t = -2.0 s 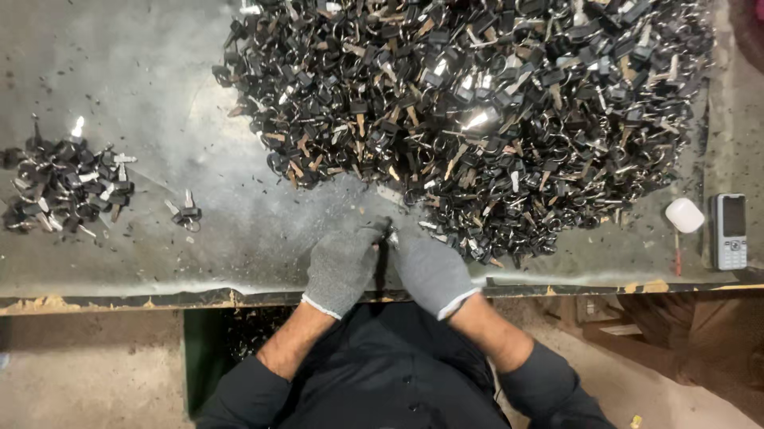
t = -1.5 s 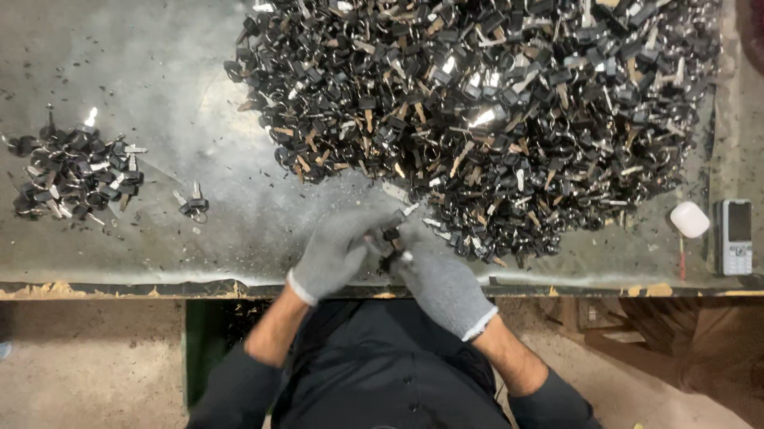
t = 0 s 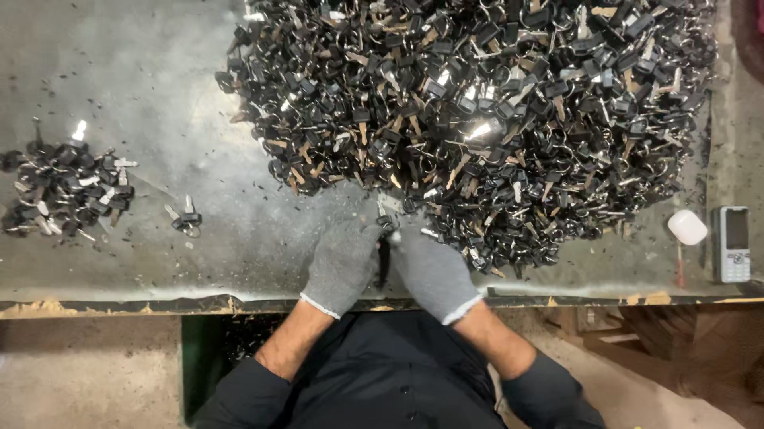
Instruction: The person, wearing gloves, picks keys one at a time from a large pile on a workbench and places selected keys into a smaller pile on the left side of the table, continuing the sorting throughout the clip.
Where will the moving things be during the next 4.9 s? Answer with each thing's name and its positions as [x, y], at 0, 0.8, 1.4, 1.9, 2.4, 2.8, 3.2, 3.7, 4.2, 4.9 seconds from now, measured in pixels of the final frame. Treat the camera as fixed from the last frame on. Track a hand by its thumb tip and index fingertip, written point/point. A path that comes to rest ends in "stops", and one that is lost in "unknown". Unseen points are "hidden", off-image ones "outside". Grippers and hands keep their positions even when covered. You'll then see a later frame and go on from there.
pair of black-headed keys on a ring: [384, 222] [390, 240] [301, 233] [168, 245] stops
pair of black-headed keys on a ring: hidden hidden hidden [394, 245] [398, 240] [389, 230] [392, 228] [386, 222] [388, 227] [390, 232]
small metal trimming blade: [395, 236] [391, 252] [410, 246] [405, 260] [393, 274] [394, 243] [403, 235] [389, 244] stops
left hand: [371, 248]/[376, 215] [374, 255]/[373, 247] [357, 235]/[354, 238] [383, 229]/[388, 219] [387, 246]/[388, 231] [372, 247]/[373, 234] [368, 246]/[373, 230] [367, 241]/[373, 220] [369, 250]/[371, 236] [381, 257]/[372, 253]
right hand: [406, 252]/[408, 231] [400, 262]/[411, 237] [402, 259]/[413, 232] [405, 271]/[418, 250] [398, 277]/[409, 270] [395, 258]/[408, 245] [398, 255]/[399, 247] [401, 250]/[404, 225] [402, 258]/[406, 238] [396, 253]/[407, 234]

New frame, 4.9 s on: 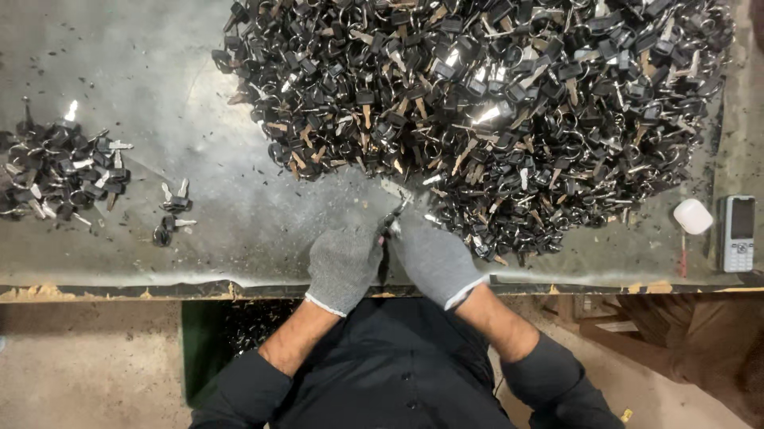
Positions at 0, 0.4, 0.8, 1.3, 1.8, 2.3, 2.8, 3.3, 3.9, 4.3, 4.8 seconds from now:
small metal trimming blade: [395, 228] [377, 257] [399, 239] [401, 232] [403, 225] [411, 219] [399, 228] [404, 216] [396, 236] [402, 231] [398, 236]
left hand: [382, 243]/[373, 239] [386, 211]/[394, 202] [381, 226]/[380, 212] [378, 224]/[377, 217] [379, 231]/[379, 219] [382, 232]/[383, 218] [381, 230]/[387, 211] [375, 236]/[377, 210] [378, 245]/[374, 238] [382, 241]/[383, 223] [222, 191]/[191, 159]
right hand: [398, 240]/[409, 220] [383, 272]/[392, 236] [398, 248]/[405, 235] [408, 236]/[416, 224] [406, 237]/[418, 228] [405, 233]/[413, 214] [400, 232]/[413, 215] [398, 236]/[409, 209] [396, 247]/[404, 232] [407, 244]/[418, 228] [399, 250]/[413, 237]

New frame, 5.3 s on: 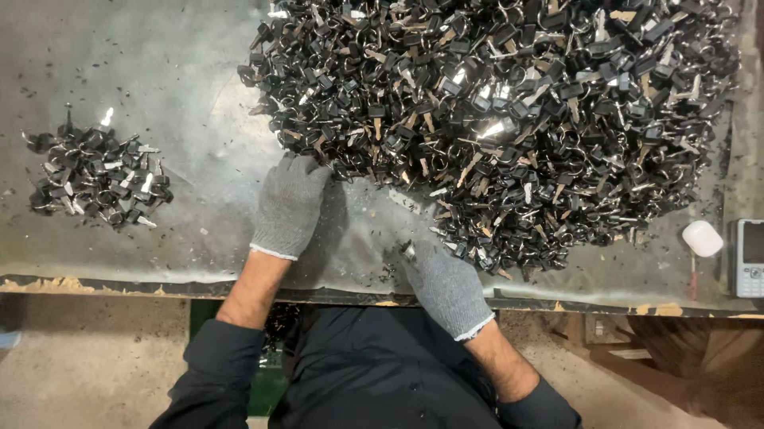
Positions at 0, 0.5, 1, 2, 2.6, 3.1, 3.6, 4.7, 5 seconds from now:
pair of black-headed keys on a ring: [307, 157] [402, 236] [391, 222] [395, 222] [396, 223] stops
small metal trimming blade: [408, 250] [403, 243] [398, 235] [403, 234] [395, 238] [402, 237] [400, 236] [403, 246] [394, 247]
left hand: [318, 181]/[326, 168] [405, 247]/[401, 231] [379, 242]/[381, 225] [381, 243]/[383, 229] [379, 241]/[382, 224] [381, 240]/[387, 217] [382, 244]/[391, 216] [378, 248]/[383, 217] [374, 247]/[383, 230]
right hand: [406, 264]/[421, 247] [419, 271]/[422, 263] [399, 249]/[413, 227] [402, 250]/[414, 230] [401, 249]/[414, 243] [403, 246]/[418, 236] [400, 249]/[412, 232] [402, 259]/[409, 235] [411, 258]/[417, 236]

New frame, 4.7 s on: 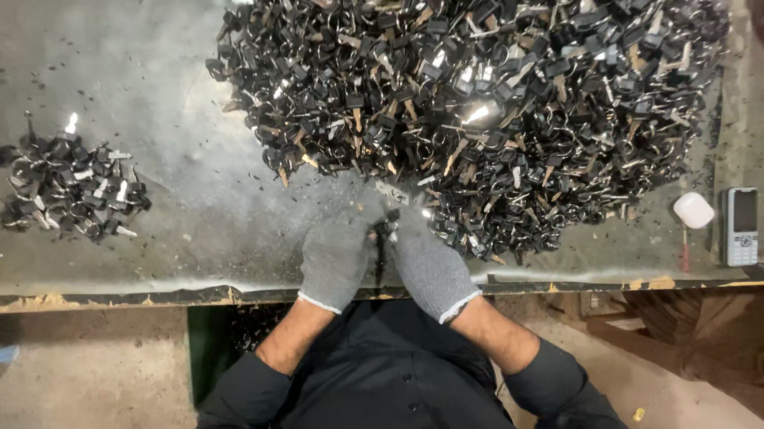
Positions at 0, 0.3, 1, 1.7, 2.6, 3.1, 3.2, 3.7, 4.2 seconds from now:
pair of black-headed keys on a ring: [388, 219] [388, 217] [378, 224] [373, 218] [388, 211] [385, 225] [385, 228] [367, 223] [147, 191]
left hand: [367, 239]/[371, 208] [363, 239]/[372, 221] [374, 250]/[375, 236] [372, 231]/[371, 215] [365, 236]/[379, 218] [373, 236]/[366, 232] [371, 239]/[369, 234] [357, 234]/[350, 231] [282, 187]/[268, 169]
right hand: [393, 249]/[398, 225] [403, 248]/[407, 224] [397, 244]/[407, 220] [391, 250]/[403, 227] [406, 242]/[406, 207] [406, 254]/[409, 220] [407, 249]/[408, 215] [400, 246]/[410, 211] [396, 256]/[415, 223]

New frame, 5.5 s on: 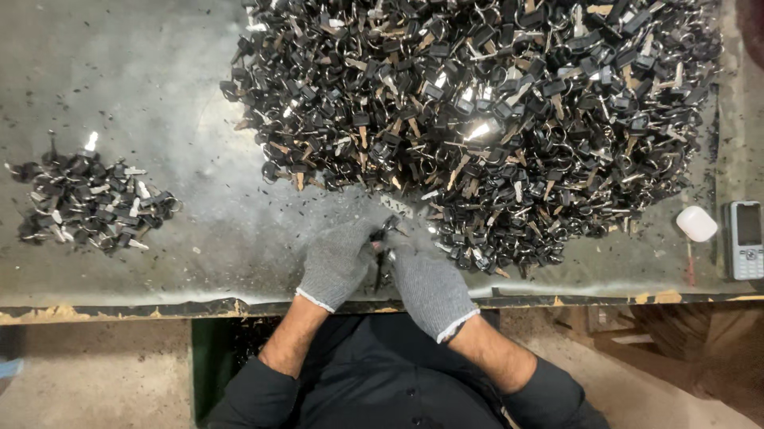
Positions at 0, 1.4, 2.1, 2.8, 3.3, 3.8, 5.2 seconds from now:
small metal trimming blade: [390, 255] [390, 244] [388, 247] hidden hidden [396, 235] [395, 239]
left hand: [381, 242]/[380, 221] [373, 248]/[383, 231] [369, 253]/[384, 232] [374, 250]/[386, 238] [372, 250]/[374, 232] [372, 251]/[378, 228] [379, 242]/[383, 215]
right hand: [400, 262]/[402, 243] [387, 256]/[395, 247] [403, 258]/[407, 246] [390, 268]/[400, 262] [400, 249]/[404, 240] [399, 251]/[415, 246] [399, 252]/[401, 240]

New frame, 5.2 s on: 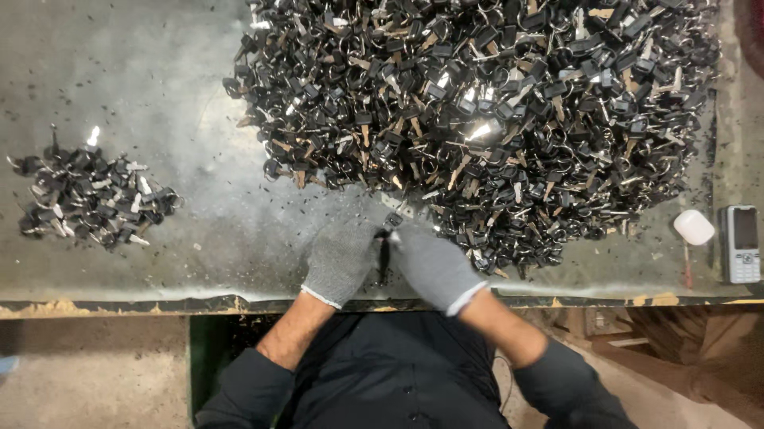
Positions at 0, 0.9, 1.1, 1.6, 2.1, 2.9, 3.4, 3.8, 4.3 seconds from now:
pair of black-headed keys on a ring: [390, 223] [380, 226] [383, 228] [387, 237] [196, 207] [173, 206] stops
pair of black-headed keys on a ring: hidden hidden hidden hidden [306, 182] [409, 236] [387, 233] [389, 234] [393, 234]
left hand: [379, 241]/[384, 214] [373, 245]/[372, 217] [375, 251]/[373, 226] [376, 256]/[372, 255] [308, 194]/[295, 186] [398, 242]/[407, 226] [376, 239]/[378, 226] [380, 247]/[383, 228] [378, 249]/[385, 229]
right hand: [399, 251]/[400, 240] [393, 245]/[402, 233] [401, 258]/[413, 238] [393, 257]/[407, 239] [394, 268]/[392, 256] [405, 267]/[412, 247] [395, 252]/[410, 234] [401, 243]/[413, 234] [411, 248]/[416, 236]

